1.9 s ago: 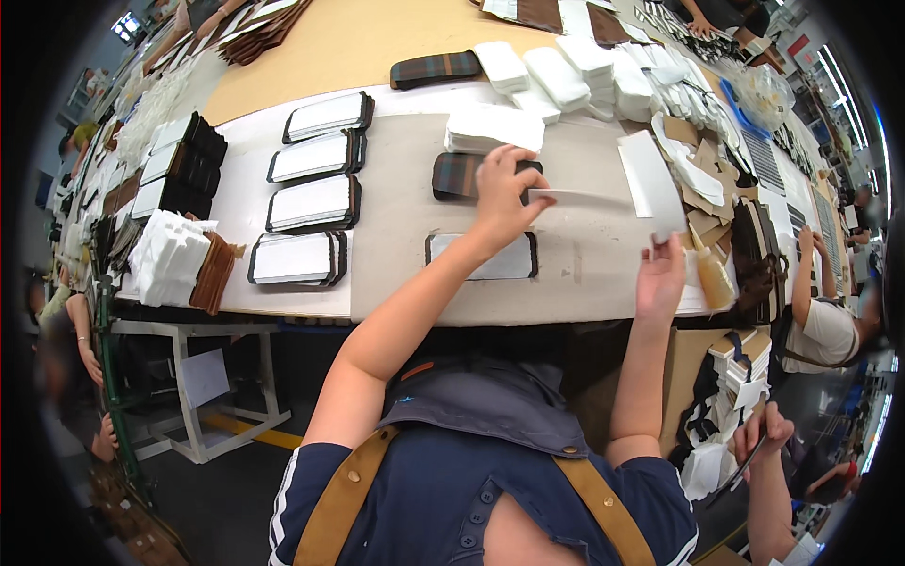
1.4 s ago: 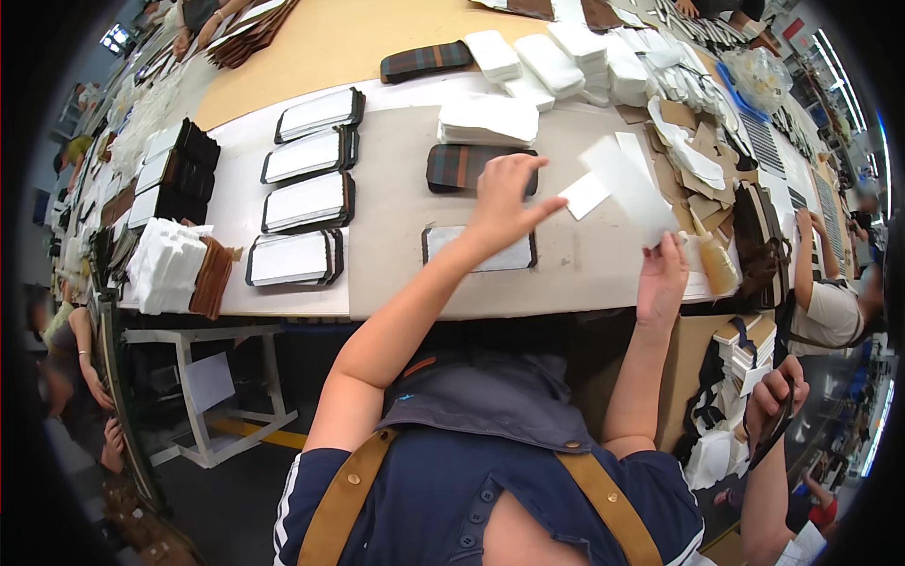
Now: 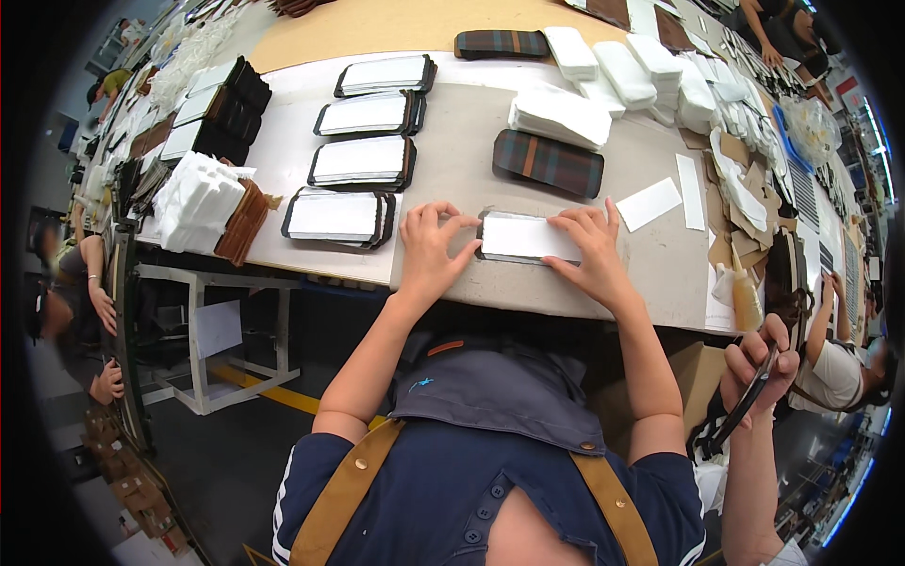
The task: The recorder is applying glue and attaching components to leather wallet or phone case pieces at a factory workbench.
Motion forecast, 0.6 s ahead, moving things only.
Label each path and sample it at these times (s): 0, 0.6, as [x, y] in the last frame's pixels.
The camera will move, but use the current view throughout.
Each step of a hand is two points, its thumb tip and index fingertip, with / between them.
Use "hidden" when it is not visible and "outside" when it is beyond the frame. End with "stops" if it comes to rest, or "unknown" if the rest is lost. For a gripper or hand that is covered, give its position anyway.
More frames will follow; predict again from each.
right hand: [550, 258]/[553, 222] [735, 333]/[725, 307]

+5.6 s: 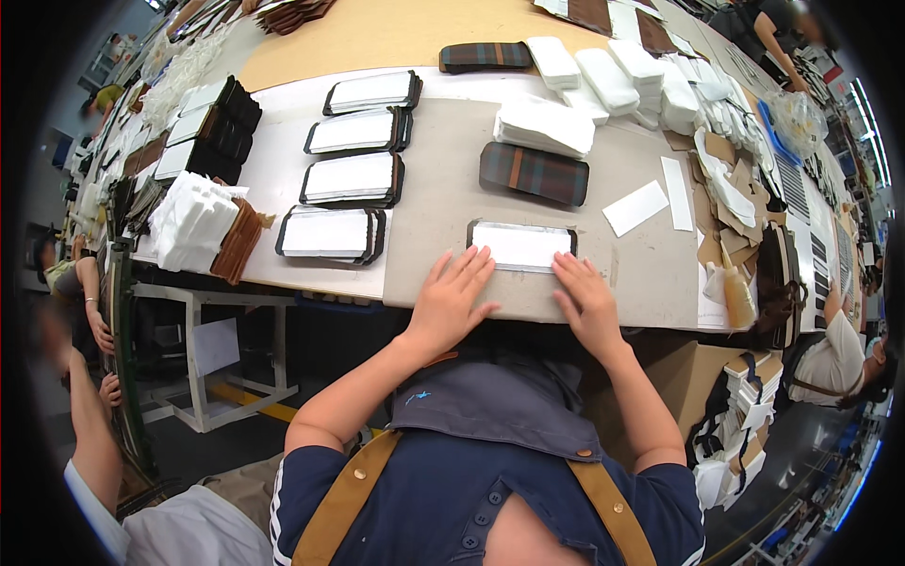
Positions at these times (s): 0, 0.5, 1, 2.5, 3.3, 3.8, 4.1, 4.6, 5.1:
white card strip: [522, 246] [525, 252] [322, 231] stops
plaid panel with white lining: [522, 248] [526, 253] [325, 232] stops
plaid fabric panel: [534, 173] [534, 173] [534, 173] [522, 254] stops
glue squeeze bottle: [738, 296] [738, 296] [738, 296] [738, 296] [740, 291] [745, 299] [751, 291] [648, 272] [636, 269]
left hand: [494, 305]/[491, 258] [475, 242]/[460, 219] [271, 219]/[259, 204] [489, 286]/[491, 253] [498, 277]/[503, 249] [549, 273]/[571, 254] [548, 271]/[571, 253] [473, 259]/[480, 239] [473, 262]/[478, 240]
right hand: [556, 293]/[556, 263] [581, 244]/[589, 243] [581, 251]/[589, 237] [546, 281]/[542, 264] [734, 279]/[751, 274] [751, 311]/[753, 312] [759, 311]/[761, 294] [643, 283]/[674, 267] [641, 282]/[667, 270]

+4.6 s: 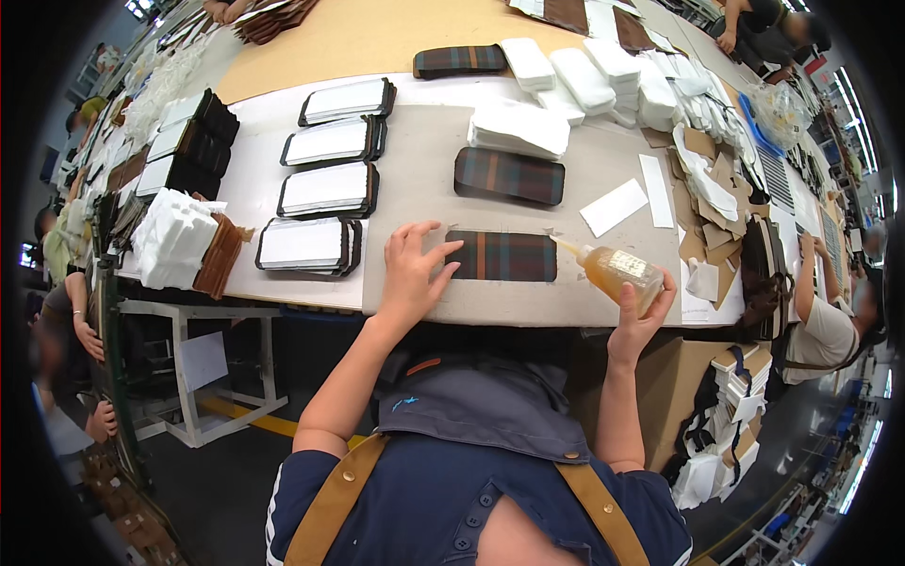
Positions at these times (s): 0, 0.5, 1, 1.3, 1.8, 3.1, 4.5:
glue squeeze bottle: [622, 275] [616, 276] [599, 276] [564, 275] [511, 259] [616, 220] [640, 284]
right hand: [624, 282]/[654, 266] [621, 282]/[648, 268] [596, 286]/[633, 269] [556, 287]/[599, 262] [510, 276]/[554, 235] [661, 221]/[631, 194] [665, 292]/[665, 268]

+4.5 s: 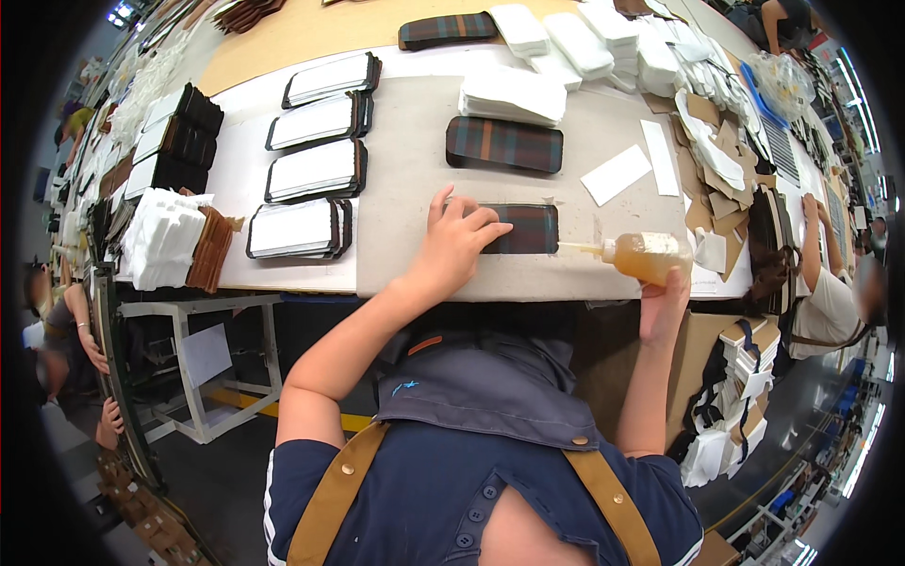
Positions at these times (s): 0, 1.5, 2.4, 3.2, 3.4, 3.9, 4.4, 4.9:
glue squeeze bottle: [648, 256] [667, 266] [703, 264] stops
thin white lining sheet: hidden [512, 90] [502, 84] [523, 82] [653, 89] [521, 165] [516, 197] [500, 229]
left hand: [478, 238]/[501, 232] [471, 226]/[500, 230] [469, 149]/[483, 128] [481, 123]/[493, 101] [486, 117]/[485, 87] [511, 171]/[524, 159] [469, 196]/[484, 204] [456, 237]/[441, 238]
right hand: [674, 265]/[673, 238] [693, 293]/[687, 266] [504, 102]/[508, 99] [557, 72]/[555, 77] [664, 88]/[657, 83] [542, 206]/[544, 190] [570, 207]/[569, 215] [541, 232]/[559, 236]

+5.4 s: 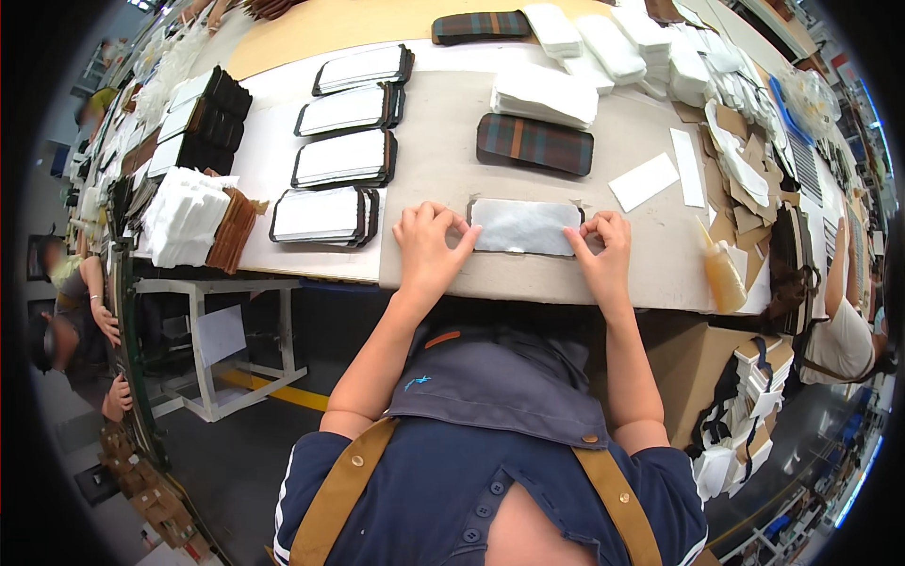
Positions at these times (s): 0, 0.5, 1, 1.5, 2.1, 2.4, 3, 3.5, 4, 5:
white card strip: [643, 181] [643, 181] [643, 181] [643, 181] [643, 181] [643, 181] [643, 181] [643, 181] [643, 181] [542, 217]
left hand: [475, 232]/[462, 231] [476, 232]/[462, 234] [479, 232]/[463, 233] [478, 232]/[464, 233] [476, 230]/[482, 213] [467, 233]/[475, 216] [504, 295]/[517, 239] [504, 295]/[515, 238] [488, 266]/[482, 214] [485, 223]/[482, 211]
right hand: [566, 232]/[583, 237] [568, 233]/[584, 239] [569, 232]/[584, 236] [569, 233]/[584, 236] [568, 232]/[577, 214] [573, 231]/[581, 212] [540, 277]/[533, 246] [541, 279]/[541, 248] [545, 281]/[571, 218] [622, 225]/[615, 218]

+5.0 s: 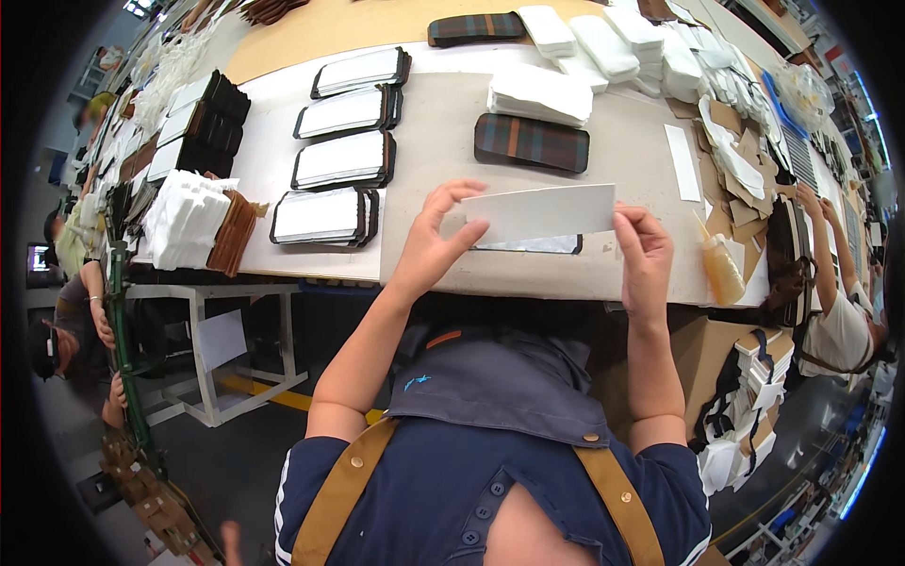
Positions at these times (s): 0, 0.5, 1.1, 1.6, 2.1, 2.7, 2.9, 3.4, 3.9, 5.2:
white card strip: [540, 214] [529, 215] [528, 225] [526, 223] [526, 223] [525, 226] [524, 226] [524, 226] [523, 226] [535, 236]
left hand: [484, 221]/[481, 209] [497, 215]/[489, 199] [448, 236]/[465, 223] [443, 236]/[464, 224] [459, 232]/[465, 216] [470, 237]/[471, 216] [469, 237]/[470, 215] [469, 238]/[469, 217] [522, 258]/[516, 212] [507, 284]/[508, 239]
right hand: [619, 220]/[612, 212] [556, 239]/[565, 187] [545, 245]/[551, 204] [541, 246]/[546, 205] [542, 246]/[544, 205] [563, 234]/[565, 204] [570, 230]/[567, 211] [569, 231]/[569, 211] [530, 259]/[538, 210] [584, 211]/[589, 208]

